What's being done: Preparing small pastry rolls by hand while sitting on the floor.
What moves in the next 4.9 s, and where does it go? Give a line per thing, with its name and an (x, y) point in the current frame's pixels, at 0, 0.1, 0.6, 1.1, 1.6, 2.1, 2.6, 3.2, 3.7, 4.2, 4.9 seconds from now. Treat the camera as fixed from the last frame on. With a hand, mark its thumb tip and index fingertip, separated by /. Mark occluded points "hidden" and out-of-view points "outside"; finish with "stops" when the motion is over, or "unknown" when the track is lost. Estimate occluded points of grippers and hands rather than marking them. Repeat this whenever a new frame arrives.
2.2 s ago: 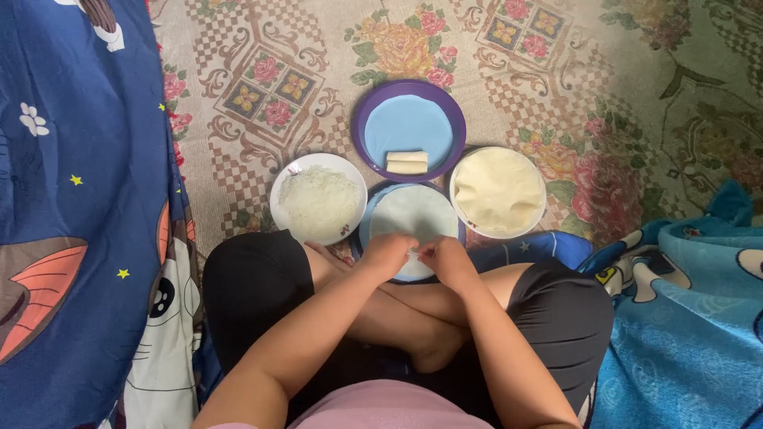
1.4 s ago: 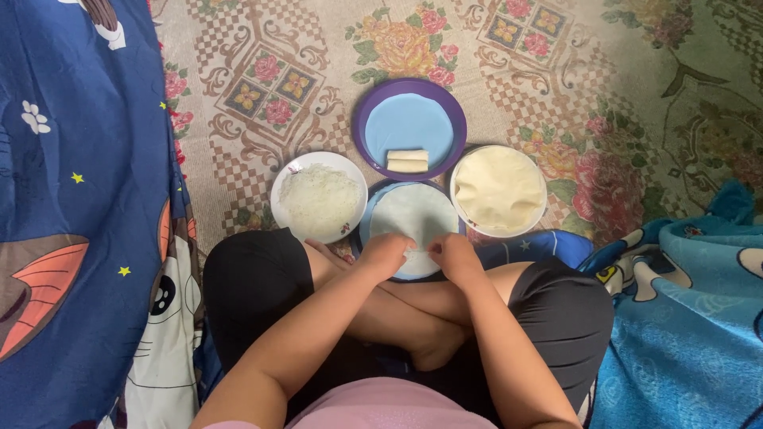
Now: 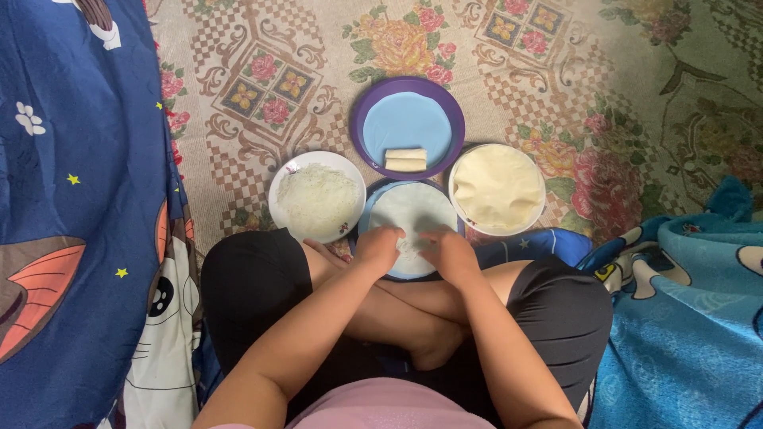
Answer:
pinch of white noodle strands: (408, 248) (407, 249) (408, 250) (407, 251) (410, 253) (408, 254) (392, 251) hidden hidden hidden hidden
left hand: (397, 249)/(401, 237) (398, 256)/(403, 238) (398, 251)/(396, 246) (400, 256)/(396, 249) (406, 254)/(404, 247) (408, 255)/(406, 248) (378, 248)/(373, 237) (321, 216)/(318, 208) (317, 213)/(319, 214) (327, 217)/(324, 216) (345, 209)/(337, 210)
right hand: (424, 253)/(418, 237) (418, 260)/(411, 239) (416, 256)/(412, 253) (417, 259)/(415, 253) (421, 258)/(416, 254) (415, 256)/(412, 252) (401, 244)/(395, 240) (346, 218)/(345, 215) (341, 219)/(343, 213) (332, 219)/(330, 216) (343, 204)/(338, 199)

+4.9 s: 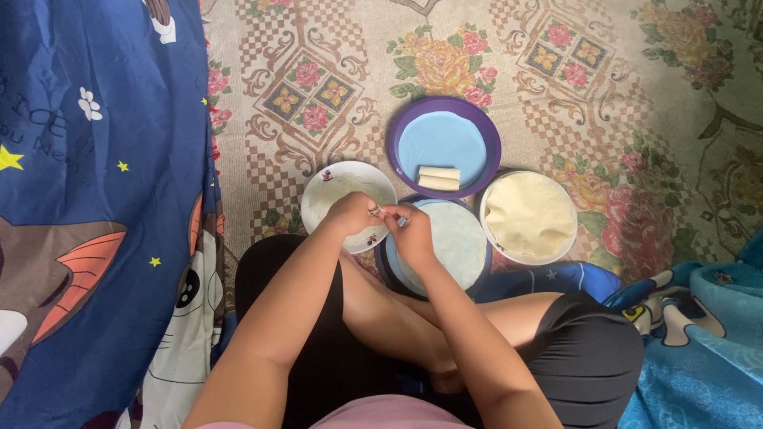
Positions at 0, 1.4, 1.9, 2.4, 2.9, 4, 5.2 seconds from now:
pinch of white noodle strands: (377, 212) (474, 252) (461, 252) (448, 255) (443, 247) (461, 261) (438, 258)
left hand: (380, 222)/(370, 221) (473, 257)/(471, 254) (457, 260)/(458, 255) (454, 262)/(447, 230) (414, 250)/(414, 251) (462, 267)/(461, 262) (416, 257)/(419, 260)
right hand: (382, 218)/(379, 212) (478, 255)/(475, 246) (458, 260)/(455, 253) (446, 271)/(447, 258) (469, 254)/(468, 248) (449, 276)/(447, 260) (456, 266)/(454, 260)

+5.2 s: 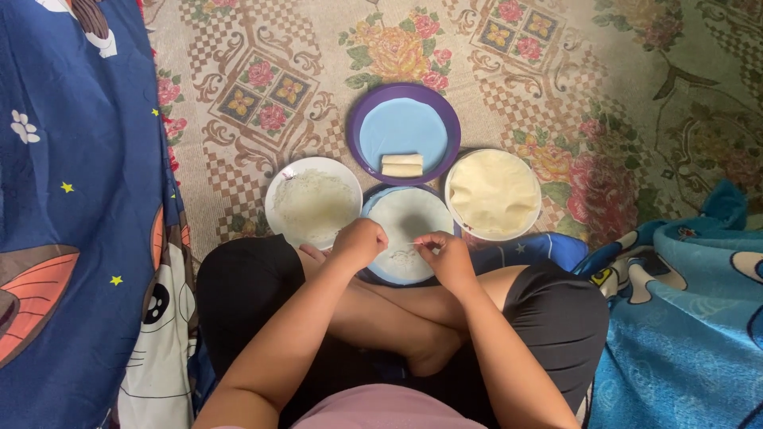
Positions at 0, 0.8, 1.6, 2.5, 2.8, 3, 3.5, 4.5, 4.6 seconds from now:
left hand: (381, 245)/(386, 248) (408, 249)/(410, 244) (404, 258)/(408, 259) (400, 253)/(398, 253) (397, 255)/(397, 254) (398, 257)/(395, 252) (400, 258)/(399, 243) (402, 265)/(397, 253) (402, 264)/(396, 252)

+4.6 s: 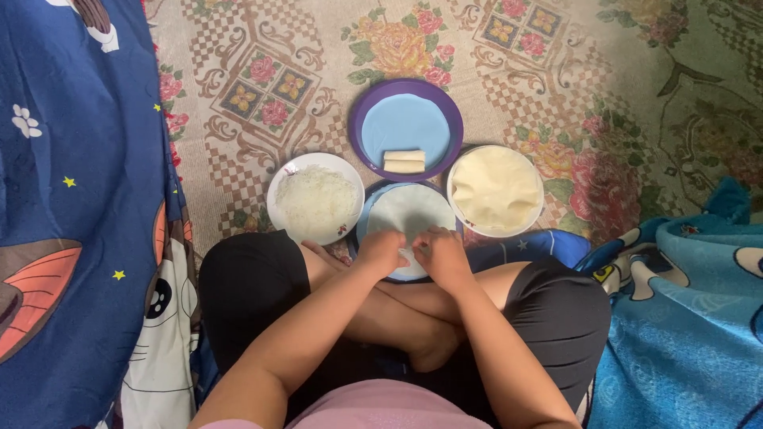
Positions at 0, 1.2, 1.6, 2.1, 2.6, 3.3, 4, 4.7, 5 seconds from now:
left hand: (406, 261)/(400, 248) (400, 257)/(400, 248) (398, 260)/(398, 252) (403, 257)/(396, 248) (401, 260)/(396, 249) (404, 253)/(402, 251) (333, 215)/(327, 205) (328, 207)/(328, 216) (325, 206)/(326, 216)
right hand: (414, 251)/(415, 250) (416, 259)/(415, 255) (420, 263)/(417, 255) (415, 264)/(410, 252) (415, 264)/(412, 252) (413, 258)/(414, 252) (365, 216)/(363, 212) (342, 214)/(340, 208) (342, 216)/(343, 213)

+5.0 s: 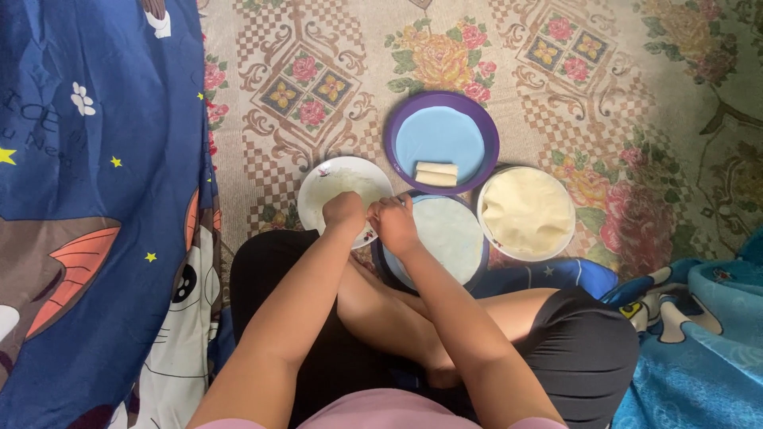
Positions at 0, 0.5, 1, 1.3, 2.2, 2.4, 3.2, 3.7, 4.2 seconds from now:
pinch of white noodle strands: hidden (370, 206) (365, 195) (365, 198) (370, 205) (386, 208) (460, 256) (449, 263) (450, 264)
left hand: (353, 208)/(353, 218) (363, 209)/(370, 211) (350, 194)/(354, 192) (351, 198)/(354, 198) (378, 220)/(374, 204) (391, 218)/(386, 211) (458, 266)/(458, 260) (451, 273)/(450, 264) (442, 269)/(442, 265)
right hand: (370, 220)/(372, 218) (368, 217)/(368, 218) (376, 205)/(373, 203) (375, 205)/(375, 199) (378, 206)/(373, 199) (395, 209)/(390, 202) (473, 262)/(471, 257) (465, 270)/(461, 264) (461, 271)/(457, 269)

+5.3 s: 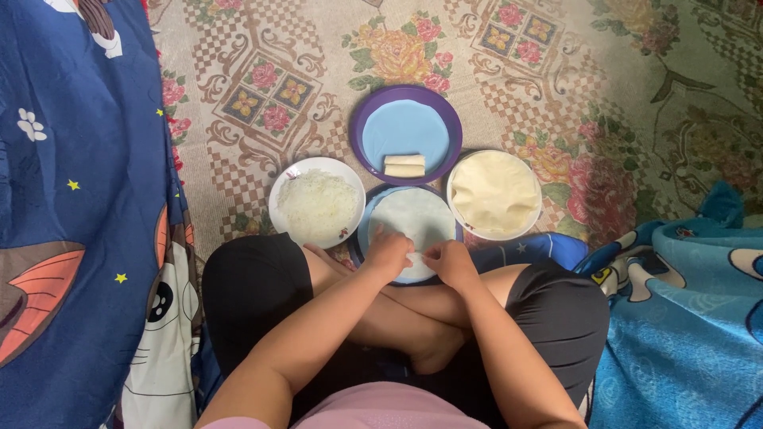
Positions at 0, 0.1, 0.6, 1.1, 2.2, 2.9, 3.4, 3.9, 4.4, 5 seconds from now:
left hand: (411, 264)/(409, 254) (411, 263)/(409, 254) (412, 252)/(411, 250) (408, 251)/(406, 253) (406, 255)/(409, 253) (410, 256)/(408, 249) (337, 224)/(334, 219) (318, 218)/(320, 218) (324, 216)/(325, 220) (321, 204)/(320, 211)
right hand: (428, 260)/(427, 257) (429, 259)/(428, 256) (423, 255)/(415, 252) (421, 258)/(416, 257) (421, 256)/(420, 258) (417, 253)/(415, 251) (378, 235)/(371, 230) (336, 220)/(338, 219) (337, 220)/(339, 220) (333, 212)/(331, 211)

